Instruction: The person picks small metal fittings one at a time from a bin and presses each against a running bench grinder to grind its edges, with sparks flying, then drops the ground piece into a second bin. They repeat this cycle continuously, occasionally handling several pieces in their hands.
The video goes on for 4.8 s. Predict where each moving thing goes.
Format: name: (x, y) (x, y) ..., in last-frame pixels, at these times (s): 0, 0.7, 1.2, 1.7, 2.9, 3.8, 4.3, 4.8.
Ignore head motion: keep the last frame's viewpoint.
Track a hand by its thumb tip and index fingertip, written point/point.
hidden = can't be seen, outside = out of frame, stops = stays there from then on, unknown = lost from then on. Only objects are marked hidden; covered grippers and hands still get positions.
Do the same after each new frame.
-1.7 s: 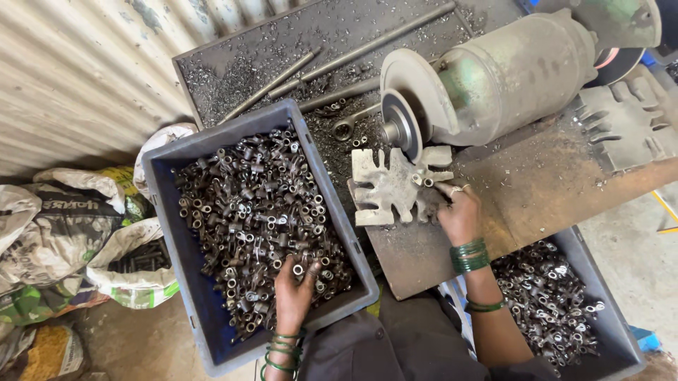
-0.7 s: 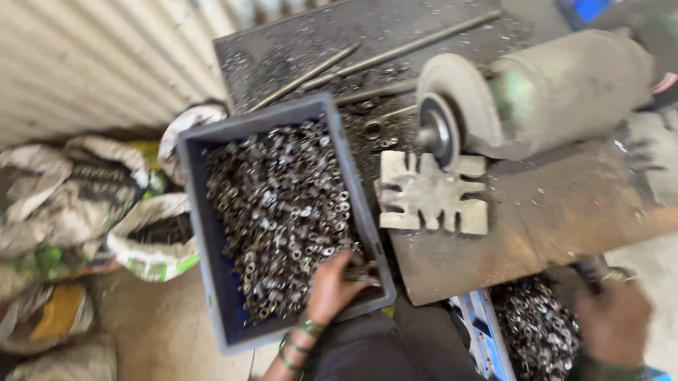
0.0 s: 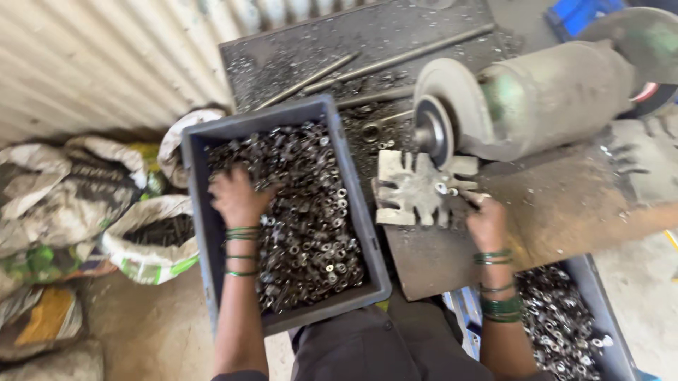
small metal fittings: hidden hidden hidden (250, 174) (296, 202) (455, 194) (457, 193) (442, 194)
small dark rag: (460, 210) (456, 203) (456, 202) (454, 193) (530, 276) (465, 215) (466, 213) (446, 215)
left hand: (280, 187)/(238, 168) (262, 175)/(250, 171) (271, 174)/(256, 163) (268, 174)/(245, 162) (312, 209)/(310, 206) (283, 295)/(281, 290) (259, 328)/(239, 319) (250, 180)/(217, 172)
right hand: (467, 206)/(462, 187) (467, 205)/(466, 188) (468, 207)/(463, 188) (465, 198)/(461, 181) (513, 274)/(513, 265) (479, 214)/(470, 191) (476, 213)/(470, 193) (455, 214)/(458, 202)

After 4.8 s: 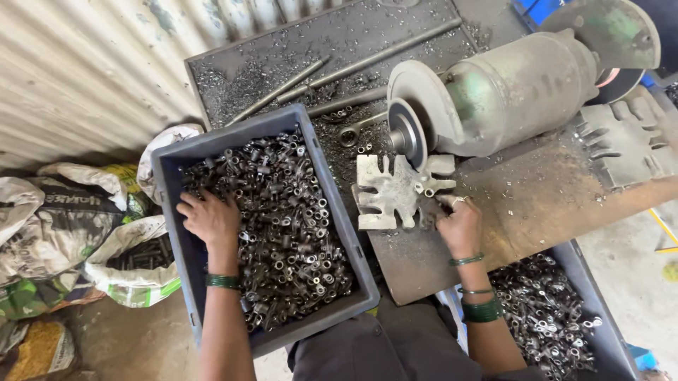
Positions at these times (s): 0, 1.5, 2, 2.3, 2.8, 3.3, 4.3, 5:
small metal fittings: hidden (208, 211) (352, 264) (385, 265) (434, 192) (429, 179) (423, 175) (502, 227)
small metal fittings: hidden hidden hidden hidden hidden hidden (339, 263) (333, 277)
small dark rag: (430, 212) (434, 200) (531, 277) (425, 259) (445, 208) (436, 197) (431, 190) (520, 246)
left hand: (231, 195)/(196, 190) (224, 210)/(214, 200) (363, 275)/(362, 260) (389, 284)/(391, 267) (259, 197)/(228, 181) (211, 213)/(202, 211) (347, 272)/(343, 254) (350, 283)/(338, 272)
right hand: (439, 210)/(441, 197) (431, 193)/(441, 187) (516, 274)/(519, 264) (411, 251)/(410, 246) (451, 207)/(442, 186) (449, 199)/(444, 182) (440, 192)/(440, 176) (510, 255)/(512, 236)

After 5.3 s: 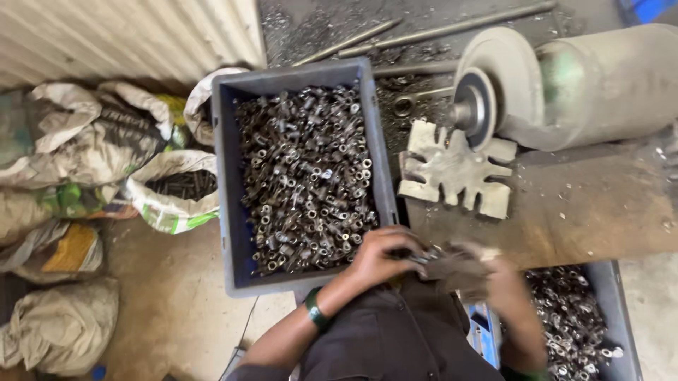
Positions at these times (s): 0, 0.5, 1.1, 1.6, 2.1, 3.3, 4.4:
small metal fittings: (424, 256) (491, 190) (493, 186) (493, 177) (485, 172) (478, 160) hidden
small metal fittings: hidden hidden hidden hidden hidden (343, 233) (357, 225)
small dark rag: (461, 272) (494, 209) (494, 204) (500, 195) (491, 195) (484, 177) (535, 162)
left hand: (417, 266)/(414, 250) (407, 204)/(407, 178) (408, 206)/(408, 181) (325, 160)/(281, 127) (335, 160)/(311, 148) (341, 220)/(340, 206) (363, 227)/(359, 214)
right hand: (472, 271)/(466, 248) (498, 201)/(504, 189) (498, 198)/(507, 186) (510, 201)/(505, 173) (501, 194)/(501, 174) (497, 183)/(496, 165) (524, 191)/(511, 160)

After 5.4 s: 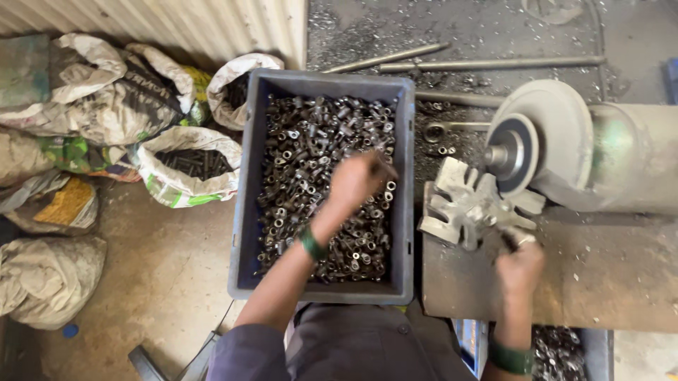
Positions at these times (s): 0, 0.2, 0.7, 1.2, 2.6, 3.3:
small metal fittings: hidden hidden hidden (369, 271) (403, 258) (499, 214)
small dark rag: (500, 241) (495, 236) (494, 232) (495, 227) (412, 277) (500, 233)
left hand: (394, 173)/(386, 165) (391, 145)/(371, 127) (364, 142)/(369, 144) (368, 258)/(369, 249) (393, 250)/(390, 246) (364, 243)/(373, 249)
right hand: (497, 245)/(494, 225) (505, 237)/(509, 219) (501, 236)/(506, 221) (504, 236)/(510, 217) (415, 275)/(419, 247) (509, 243)/(513, 222)

